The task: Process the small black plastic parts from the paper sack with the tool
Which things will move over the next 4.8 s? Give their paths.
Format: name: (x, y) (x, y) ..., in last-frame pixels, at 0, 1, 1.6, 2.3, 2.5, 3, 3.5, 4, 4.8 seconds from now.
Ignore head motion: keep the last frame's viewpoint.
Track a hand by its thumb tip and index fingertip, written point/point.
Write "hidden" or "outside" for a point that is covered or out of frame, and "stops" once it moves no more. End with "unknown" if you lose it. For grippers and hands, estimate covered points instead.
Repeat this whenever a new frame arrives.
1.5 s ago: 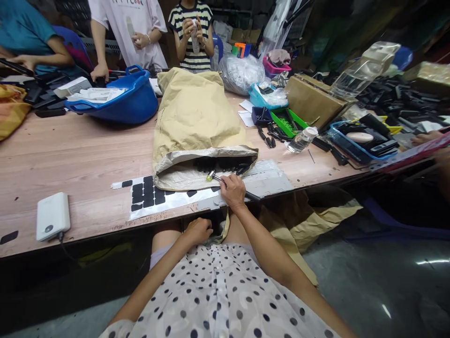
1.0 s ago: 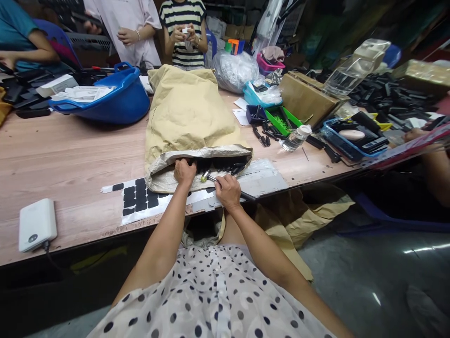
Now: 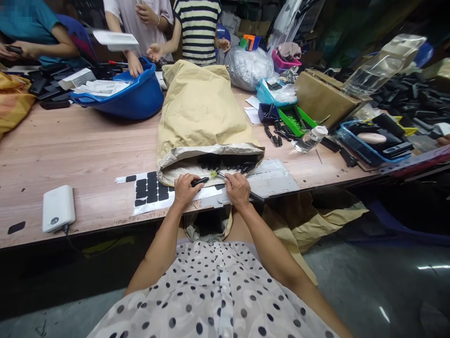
black-handled tool with yellow tip: (236, 186) (230, 186) (236, 185) (234, 184) (234, 185) (234, 186) (236, 185) (223, 191) (228, 189)
left hand: (200, 184)/(200, 180) (200, 184)/(201, 181) (200, 182)/(201, 183) (219, 212)/(218, 214) (205, 173)/(206, 170) (196, 176)/(196, 174) (199, 183)/(198, 180) stops
right hand: (226, 178)/(222, 175) (222, 179)/(217, 175) (226, 178)/(223, 175) (225, 178)/(222, 175) (224, 178)/(222, 175) (224, 178)/(222, 175) (226, 178)/(224, 175) (212, 184)/(206, 180) (219, 181)/(213, 175)

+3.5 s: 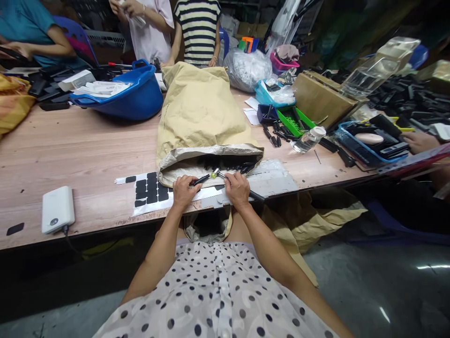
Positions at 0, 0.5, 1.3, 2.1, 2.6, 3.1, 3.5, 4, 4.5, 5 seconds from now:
black-handled tool with yellow tip: (236, 186) (222, 192) (228, 190) (239, 187) (238, 188) (236, 187) (238, 187) (238, 187) (226, 192) (223, 193)
small black plastic part: (200, 180) (198, 181) (200, 181) (209, 197) hidden hidden hidden hidden hidden hidden
small black plastic part: hidden hidden hidden hidden hidden hidden (194, 172) (197, 182) stops
left hand: (199, 184)/(198, 181) (198, 185)/(198, 181) (198, 185)/(199, 182) (205, 200)/(208, 199) (209, 225)/(210, 225) (197, 162)/(196, 162) (192, 176)/(191, 173) (195, 186)/(195, 183) stops
right hand: (226, 178)/(223, 176) (211, 185)/(206, 180) (218, 182)/(212, 176) (228, 181)/(226, 178) (227, 181)/(225, 178) (226, 181)/(224, 179) (227, 181)/(225, 179) (228, 181)/(225, 178) (217, 184)/(211, 178) (212, 186)/(205, 180)

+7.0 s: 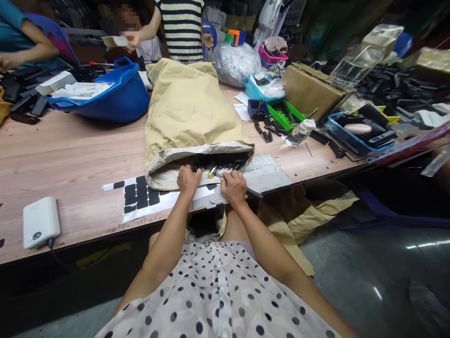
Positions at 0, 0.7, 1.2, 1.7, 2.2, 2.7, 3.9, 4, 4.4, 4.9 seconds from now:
black-handled tool with yellow tip: (233, 184) (231, 185) (217, 193) (224, 188) (231, 184) (229, 185) (228, 186) (228, 185) (230, 185) (223, 188)
small black plastic part: hidden (194, 180) (192, 182) (195, 181) (194, 180) (210, 222) hidden hidden hidden hidden
small black plastic part: hidden hidden hidden hidden hidden hidden hidden (193, 166) (192, 178) (193, 179)
left hand: (198, 169)/(196, 171) (193, 184)/(194, 180) (194, 184)/(195, 180) (194, 185)/(195, 181) (193, 184)/(194, 181) (207, 223)/(210, 222) (199, 167)/(196, 168) (194, 170)/(192, 168) (189, 183)/(189, 180) (191, 183)/(191, 180)
right hand: (222, 178)/(221, 175) (221, 177)/(217, 175) (205, 185)/(199, 179) (214, 180)/(208, 174) (219, 179)/(216, 175) (219, 179)/(216, 175) (217, 179)/(215, 177) (217, 179)/(215, 177) (219, 179)/(217, 177) (213, 180)/(207, 176)

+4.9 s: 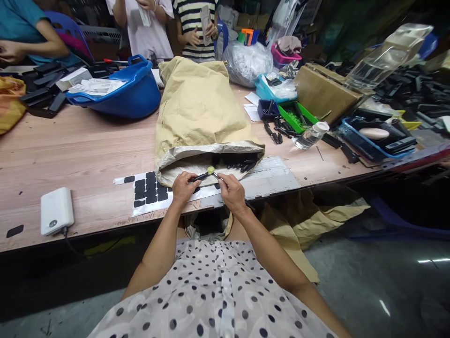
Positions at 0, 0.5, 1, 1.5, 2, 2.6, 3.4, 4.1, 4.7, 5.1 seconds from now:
small black plastic part: (200, 177) (199, 178) (200, 178) (199, 176) (210, 198) hidden hidden hidden hidden hidden
small black plastic part: hidden hidden hidden hidden hidden hidden (196, 167) (198, 177) stops
left hand: (198, 181)/(198, 178) (198, 181)/(199, 179) (197, 182)/(198, 179) (197, 179)/(196, 180) (207, 203)/(207, 202) (220, 205)/(215, 211) (197, 171)/(195, 169) (198, 180)/(198, 177) stops
right hand: (220, 179)/(214, 175) (210, 182)/(204, 177) (218, 178)/(211, 172) (222, 179)/(218, 176) (224, 179)/(221, 177) (223, 179)/(222, 177) (222, 179)/(221, 179) (215, 177)/(209, 173) (214, 179)/(207, 172) (224, 174)/(218, 169)

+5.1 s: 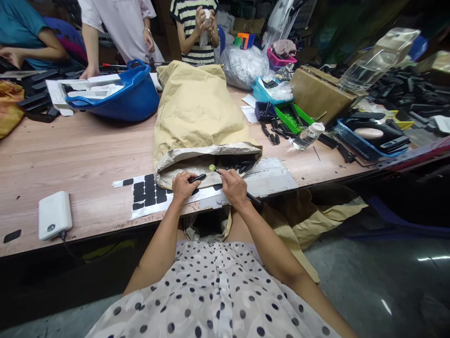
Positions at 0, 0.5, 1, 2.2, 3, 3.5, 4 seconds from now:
black-handled tool with yellow tip: (233, 185) (235, 182) (235, 183) (234, 184) (233, 186) (222, 190) (227, 189)
left hand: (197, 181)/(198, 178) (197, 182)/(197, 179) (210, 227)/(212, 227) (199, 159)/(199, 163) (199, 181)/(199, 179) stops
right hand: (223, 175)/(217, 170) (224, 177)/(221, 174) (224, 176)/(222, 174) (222, 177)/(221, 177) (224, 176)/(220, 174) (211, 181)/(205, 177) (216, 179)/(211, 174)

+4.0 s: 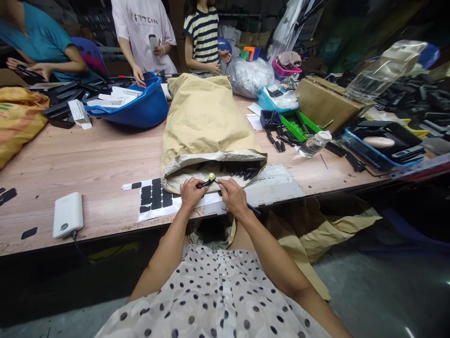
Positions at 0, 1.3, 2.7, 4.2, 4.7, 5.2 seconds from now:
black-handled tool with yellow tip: (231, 194) (239, 189) (241, 192) (238, 191) stops
small black plastic part: hidden hidden (205, 185) (205, 184) (202, 182) (217, 231)
left hand: (205, 188)/(205, 185) (211, 234)/(212, 234) (204, 188)/(204, 186) (205, 186)/(204, 186) (203, 183)/(202, 185) (216, 234)/(217, 234)
right hand: (221, 184)/(215, 180) (228, 182)/(226, 183) (228, 185)/(226, 185) (227, 181)/(221, 177) stops

